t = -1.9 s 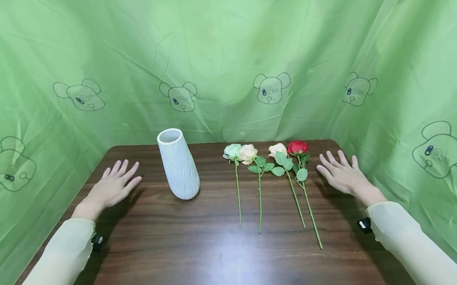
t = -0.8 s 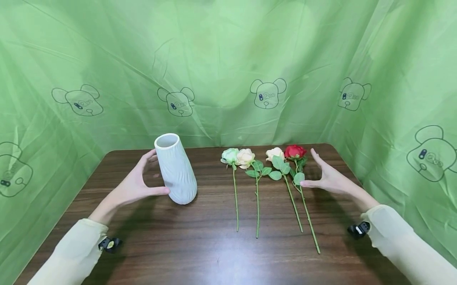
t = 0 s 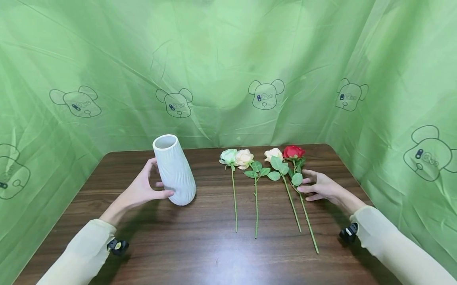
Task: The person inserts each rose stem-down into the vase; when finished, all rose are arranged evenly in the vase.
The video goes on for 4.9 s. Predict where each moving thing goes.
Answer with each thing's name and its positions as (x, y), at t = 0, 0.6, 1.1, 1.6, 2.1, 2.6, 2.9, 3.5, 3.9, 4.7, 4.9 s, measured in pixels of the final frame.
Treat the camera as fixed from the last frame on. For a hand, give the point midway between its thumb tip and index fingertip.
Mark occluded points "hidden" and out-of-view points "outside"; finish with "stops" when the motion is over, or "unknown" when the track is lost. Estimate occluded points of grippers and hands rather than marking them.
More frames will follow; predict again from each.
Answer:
red rose: (298, 186) (296, 186) (296, 186) (297, 186) (297, 185) (297, 184) (300, 182) (300, 169) (298, 158) (286, 157) (282, 154)
right hand: (301, 180) (297, 183) (297, 184) (298, 184) (297, 185) (298, 184) (299, 181) (299, 167) (298, 157) (286, 152) (280, 148)

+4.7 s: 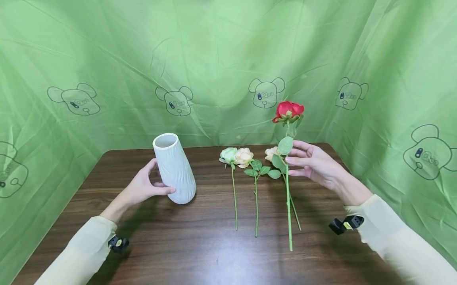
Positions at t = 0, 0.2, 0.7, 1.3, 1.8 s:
red rose: (287, 157) (283, 154) (267, 150) (258, 128) (252, 111)
right hand: (287, 151) (281, 148) (269, 143) (261, 127) (254, 113)

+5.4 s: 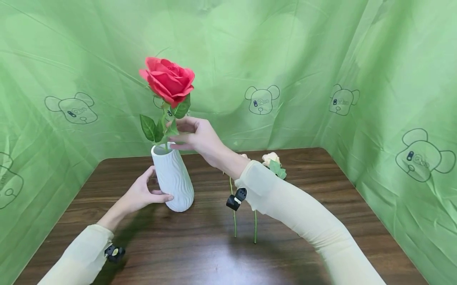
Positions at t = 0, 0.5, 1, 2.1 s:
red rose: (166, 117) (160, 120) (157, 125) (151, 131)

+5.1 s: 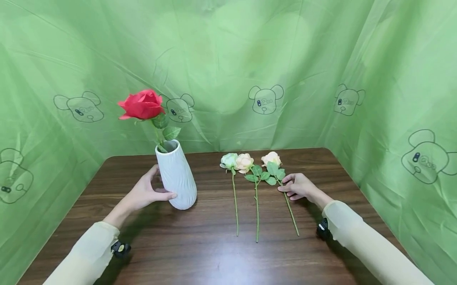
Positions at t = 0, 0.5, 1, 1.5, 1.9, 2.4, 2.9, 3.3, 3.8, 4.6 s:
peach rose: (283, 187) (283, 187) (284, 187) (284, 186) (284, 186) (284, 186) (281, 182) (280, 178) (278, 172) (271, 162)
right hand: (280, 187) (280, 187) (282, 187) (282, 187) (282, 186) (282, 185) (279, 180) (277, 175) (276, 166) (273, 160)

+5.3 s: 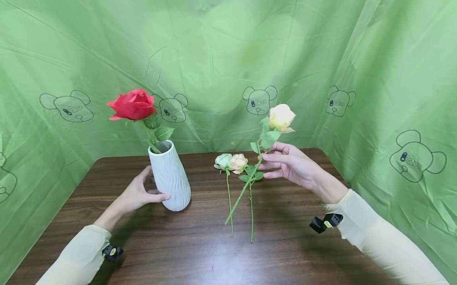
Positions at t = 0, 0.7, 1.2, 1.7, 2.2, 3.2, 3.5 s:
peach rose: (261, 158) (254, 147) (249, 143) (234, 129) (220, 127) (210, 119) (207, 112)
right hand: (263, 155) (257, 150) (255, 144) (237, 130) (222, 130) (209, 123) (207, 115)

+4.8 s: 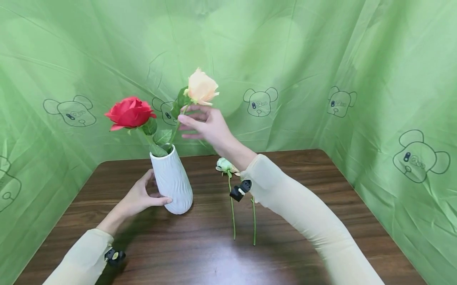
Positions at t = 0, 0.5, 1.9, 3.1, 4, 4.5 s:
peach rose: (181, 117) (171, 131) (171, 135) stops
right hand: (178, 116) (166, 129) (194, 138) (253, 181) (248, 187) (249, 188)

